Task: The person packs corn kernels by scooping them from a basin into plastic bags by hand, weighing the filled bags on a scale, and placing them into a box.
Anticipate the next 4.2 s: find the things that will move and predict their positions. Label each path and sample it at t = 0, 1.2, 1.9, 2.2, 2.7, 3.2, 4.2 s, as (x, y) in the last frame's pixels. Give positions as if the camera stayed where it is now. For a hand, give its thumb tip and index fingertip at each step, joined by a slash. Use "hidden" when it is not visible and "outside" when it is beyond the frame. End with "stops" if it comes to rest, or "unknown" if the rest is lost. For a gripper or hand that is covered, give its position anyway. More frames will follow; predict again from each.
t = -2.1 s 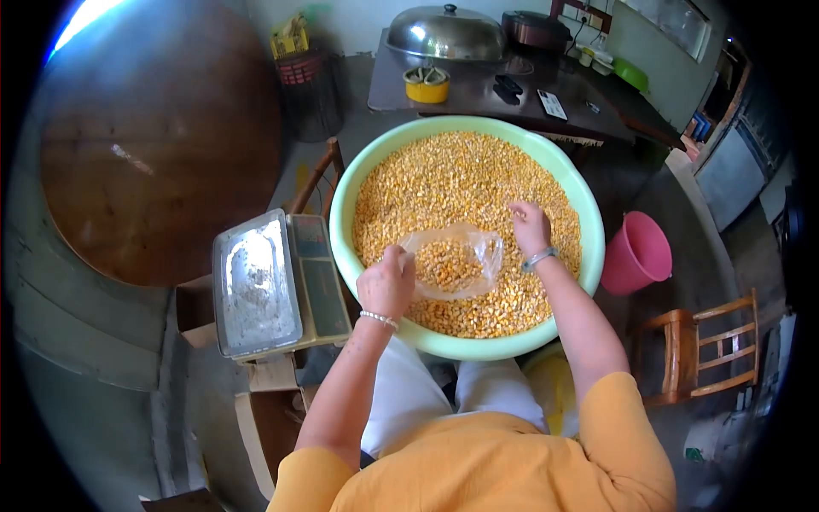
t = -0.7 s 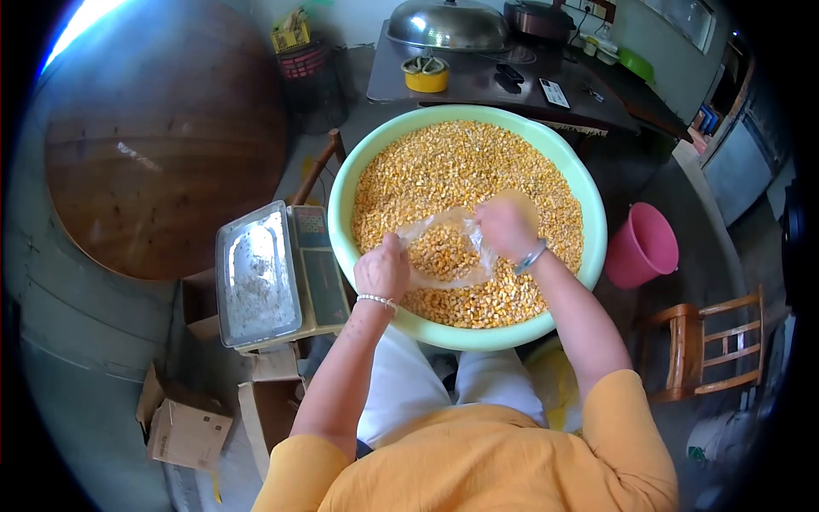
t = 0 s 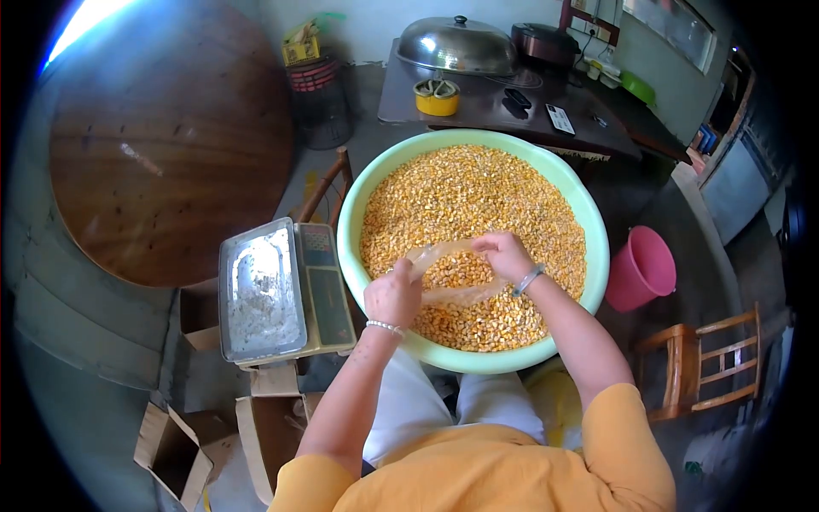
left hand: (416, 275)/(408, 272) (414, 275)/(407, 273) (415, 263)/(403, 269) (412, 263)/(402, 269) (416, 272)/(404, 264) (403, 269)/(400, 258) (416, 267)/(404, 269)
right hand: (480, 250)/(467, 246) (496, 268)/(501, 269) (519, 215)/(516, 231) (419, 262)/(431, 266) (473, 236)/(461, 235) (497, 263)/(500, 263) (505, 239)/(503, 251)

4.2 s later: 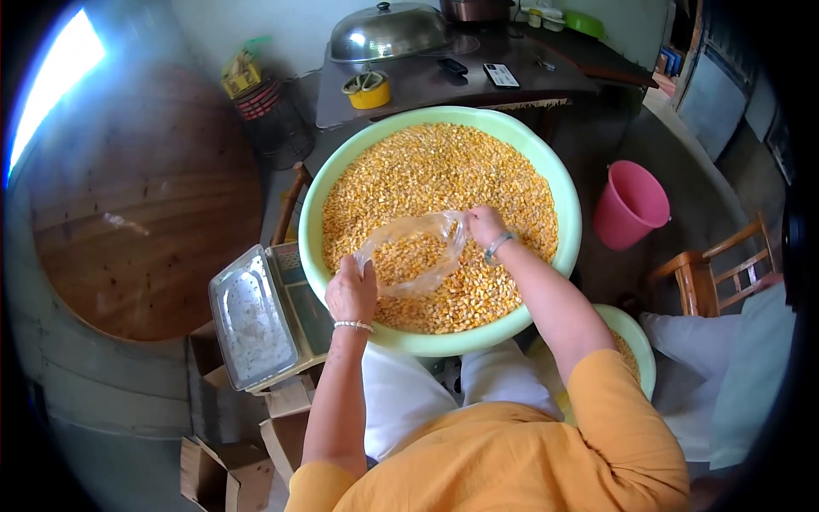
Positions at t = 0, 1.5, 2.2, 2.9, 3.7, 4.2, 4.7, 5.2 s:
left hand: (368, 264)/(357, 269) (365, 274)/(351, 256) (410, 300)/(405, 298) (361, 255)/(350, 257) (354, 254)/(348, 257) (363, 260)/(354, 267) (358, 256)/(352, 262) (358, 255)/(350, 261)
right hand: (461, 212)/(464, 224) (452, 245)/(462, 247) (465, 215)/(467, 225) (466, 208)/(470, 221) (379, 244)/(379, 245) (465, 232)/(465, 228) (445, 240)/(454, 244) (469, 212)/(468, 221)

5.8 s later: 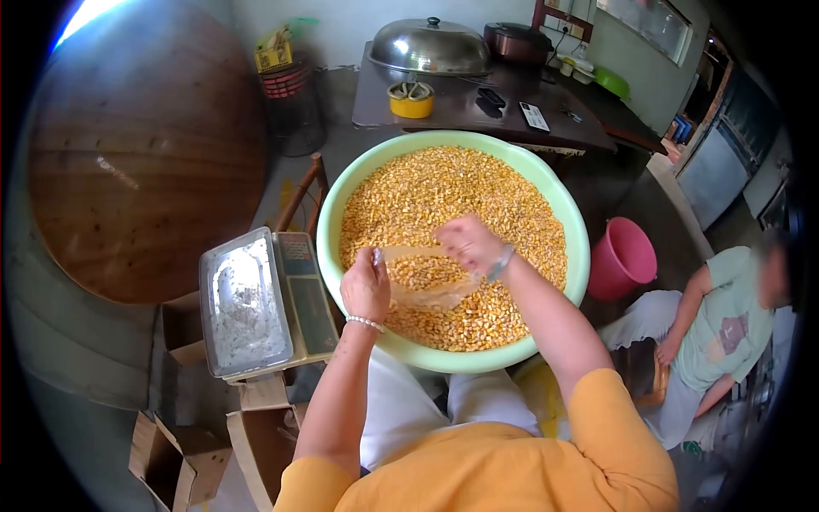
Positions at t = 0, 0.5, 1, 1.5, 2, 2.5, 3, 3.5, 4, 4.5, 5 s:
clear plastic bag of corn kernels: (425, 275) (428, 273) (432, 271) (435, 271) (434, 271) (425, 273) (422, 277) (433, 270) (436, 270) (429, 275) (450, 236)
left hand: (379, 254)/(376, 255) (385, 258)/(379, 260) (392, 264)/(382, 257) (395, 265)/(386, 261) (398, 263)/(384, 272) (392, 258)/(381, 268) (388, 256)/(382, 263) (391, 260)/(384, 263) (390, 258)/(382, 262) (399, 266)/(384, 258) (409, 203)/(401, 210)
right hand: (433, 233)/(446, 247) (452, 227)/(442, 227) (476, 270)/(474, 276) (474, 271)/(476, 275) (477, 246)/(475, 250) (424, 243)/(431, 258) (426, 253)/(419, 256) (700, 212)/(676, 236) (502, 252)/(501, 260) (450, 251)/(460, 238) (488, 180)/(487, 189)

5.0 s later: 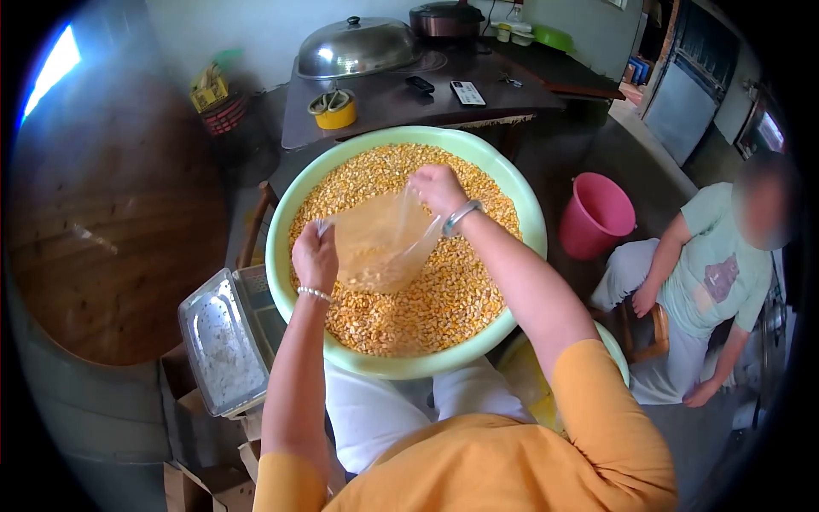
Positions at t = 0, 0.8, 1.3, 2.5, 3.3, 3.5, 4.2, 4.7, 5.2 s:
clear plastic bag of corn kernels: (380, 246) hidden hidden (404, 241) (415, 236) (411, 239) (401, 244) (406, 245) (413, 235)
left hand: (330, 224)/(326, 232) (372, 249)/(366, 252) (375, 252)/(370, 257) (376, 258)/(383, 239) (381, 260)/(387, 239) (373, 251)/(378, 243) (380, 258)/(383, 236) (377, 255)/(379, 232) (382, 258)/(384, 237)
right hand: (409, 179)/(410, 188) (444, 217)/(446, 200) (386, 338)/(393, 332) (406, 221)/(398, 222) (398, 303)/(403, 295) (397, 315)/(404, 305) (396, 224)/(394, 233) (434, 250)/(425, 255) (412, 307)/(423, 301)

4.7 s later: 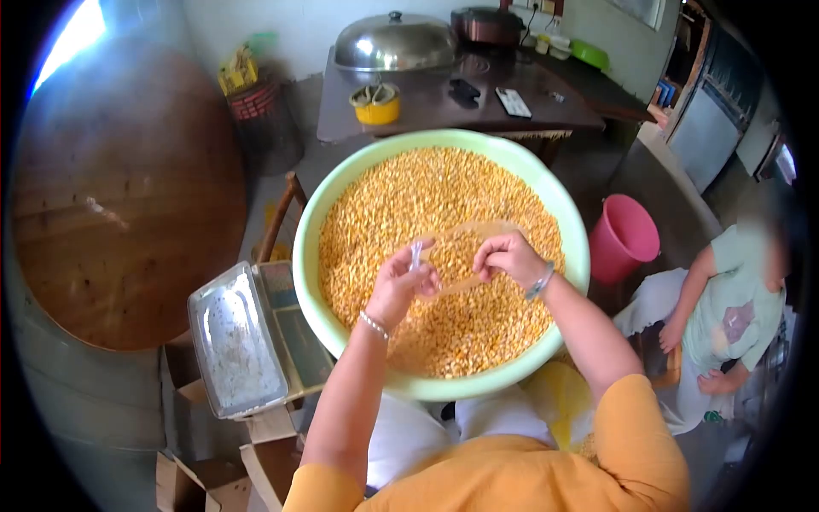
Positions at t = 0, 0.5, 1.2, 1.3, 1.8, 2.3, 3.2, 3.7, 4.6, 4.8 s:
clear plastic bag of corn kernels: (458, 259) (472, 249) (477, 241) (469, 247) (460, 258) (457, 250) (488, 348) (530, 340) (448, 333) (441, 320)
left hand: (429, 268)/(430, 242) (434, 272)/(436, 249) (441, 283)/(449, 259) (442, 283)/(450, 256) (423, 269)/(409, 264) (394, 225)/(393, 235) (400, 343)/(393, 325) (490, 338)/(488, 329) (437, 284)/(433, 279) (403, 282)/(404, 275)
right hand: (484, 266)/(474, 270) (453, 324)/(464, 318) (458, 248)/(457, 261) (448, 232)/(443, 243) (504, 213)/(513, 198) (497, 196)/(502, 207) (529, 321)/(526, 319) (568, 349)/(564, 344) (442, 303)/(428, 300) (470, 259)/(457, 269)

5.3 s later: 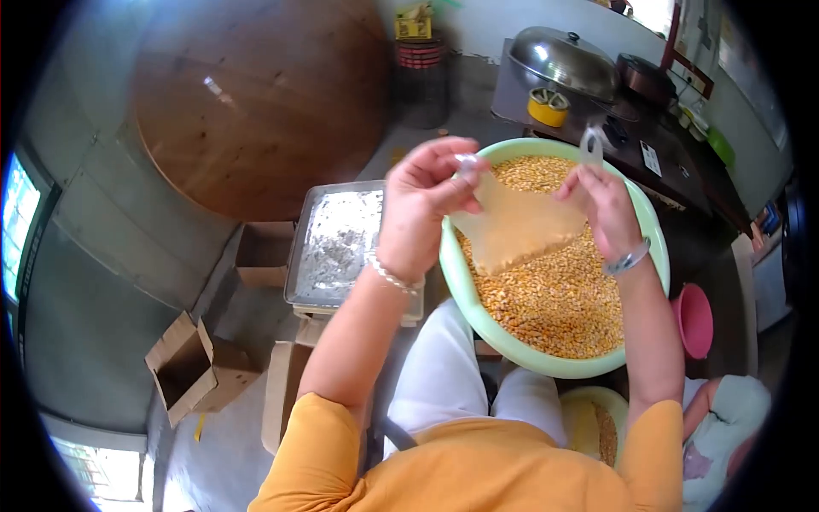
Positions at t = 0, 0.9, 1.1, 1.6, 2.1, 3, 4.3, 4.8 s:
clear plastic bag of corn kernels: (525, 227) (328, 232) (332, 228) (349, 237) (342, 237) (347, 242) stops
left hand: (471, 174)/(471, 144) (292, 260)/(285, 247) (328, 242)/(333, 236) (343, 224)/(354, 213) (335, 257)/(338, 253) (527, 303)/(520, 293) (518, 295)/(518, 293) (523, 293)/(523, 291)
right hand: (580, 169)/(568, 184) (378, 190)/(361, 179) (352, 232)/(338, 231) (382, 237)/(367, 232) (461, 275)/(446, 270) (552, 282)/(548, 283) (660, 358)/(654, 362) (552, 417)/(547, 421)

